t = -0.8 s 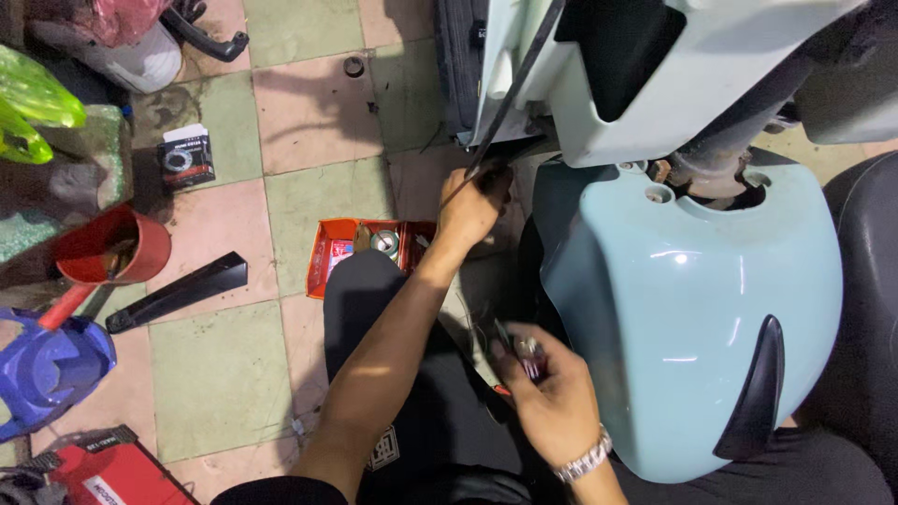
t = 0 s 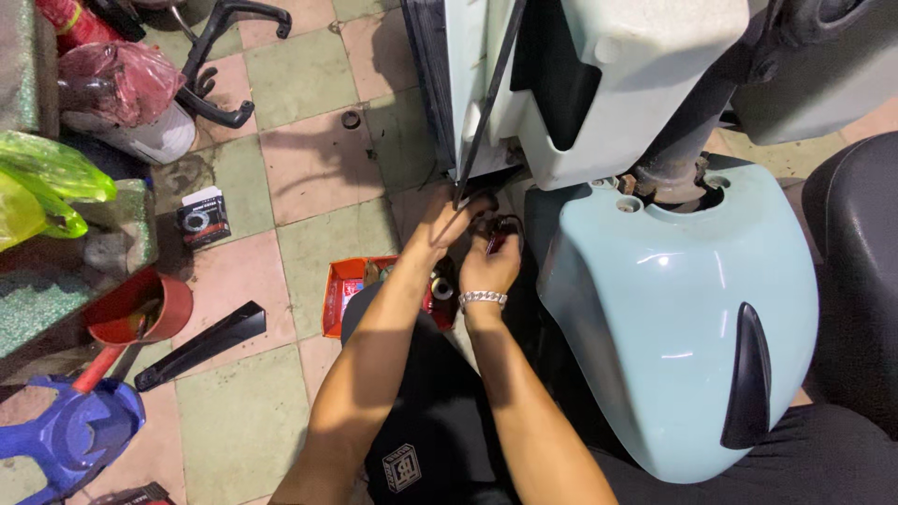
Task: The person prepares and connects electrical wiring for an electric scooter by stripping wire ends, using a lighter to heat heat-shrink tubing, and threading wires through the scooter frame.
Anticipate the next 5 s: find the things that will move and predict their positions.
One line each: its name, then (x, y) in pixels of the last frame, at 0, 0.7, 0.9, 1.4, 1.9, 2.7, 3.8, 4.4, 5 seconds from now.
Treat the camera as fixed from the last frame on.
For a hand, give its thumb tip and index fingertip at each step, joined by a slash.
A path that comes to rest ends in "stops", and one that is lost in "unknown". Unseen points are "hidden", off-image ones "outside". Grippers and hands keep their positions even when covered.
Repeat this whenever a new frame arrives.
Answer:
dark red lighter: (497, 241) (517, 237) (523, 236) (538, 302) (564, 327) (576, 407) (633, 208) (692, 223) (686, 97)
thin green and orange wires: hidden hidden hidden (529, 275) (552, 297) (551, 364) (603, 203) (648, 206) (652, 111)
left hand: (486, 199)/(489, 200) (470, 202)/(465, 202) (472, 194)/(461, 202) (518, 191)/(515, 180) (526, 183)/(533, 183) (517, 192)/(507, 185) (524, 225)/(524, 198) (541, 232)/(541, 220) (698, 98)/(651, 88)
right hand: (483, 230)/(493, 223) (511, 197)/(521, 200) (513, 227)/(509, 231) (520, 288)/(511, 284) (546, 312)/(533, 312) (575, 418)/(567, 385) (630, 217)/(639, 207) (687, 222)/(680, 195) (635, 95)/(614, 109)

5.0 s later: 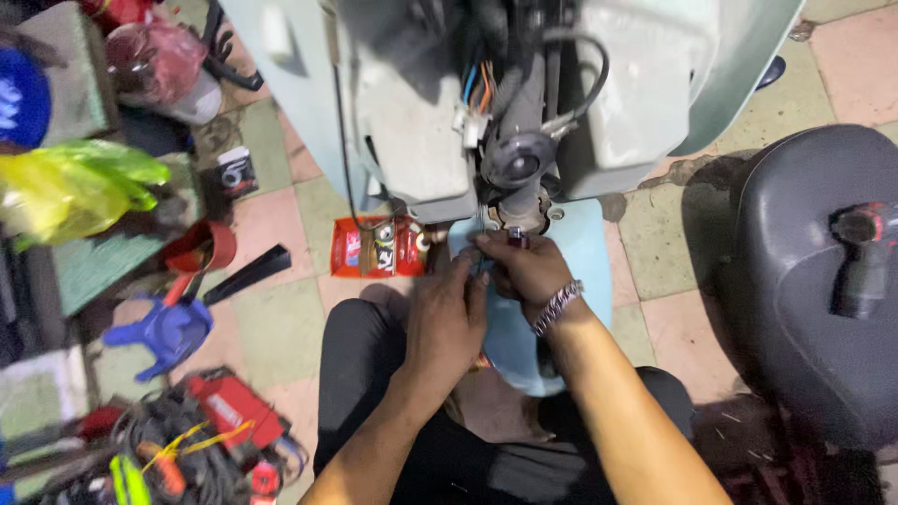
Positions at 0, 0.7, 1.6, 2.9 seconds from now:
dark red lighter: (515, 238) hidden hidden (891, 85)
thin green and orange wires: (481, 261) (436, 148) outside (762, 115)
left hand: (482, 277)/(473, 259) (343, 232)/(392, 254) (571, 146)/(568, 124) (704, 146)/(670, 157)
right hand: (485, 239)/(476, 243) outside unknown

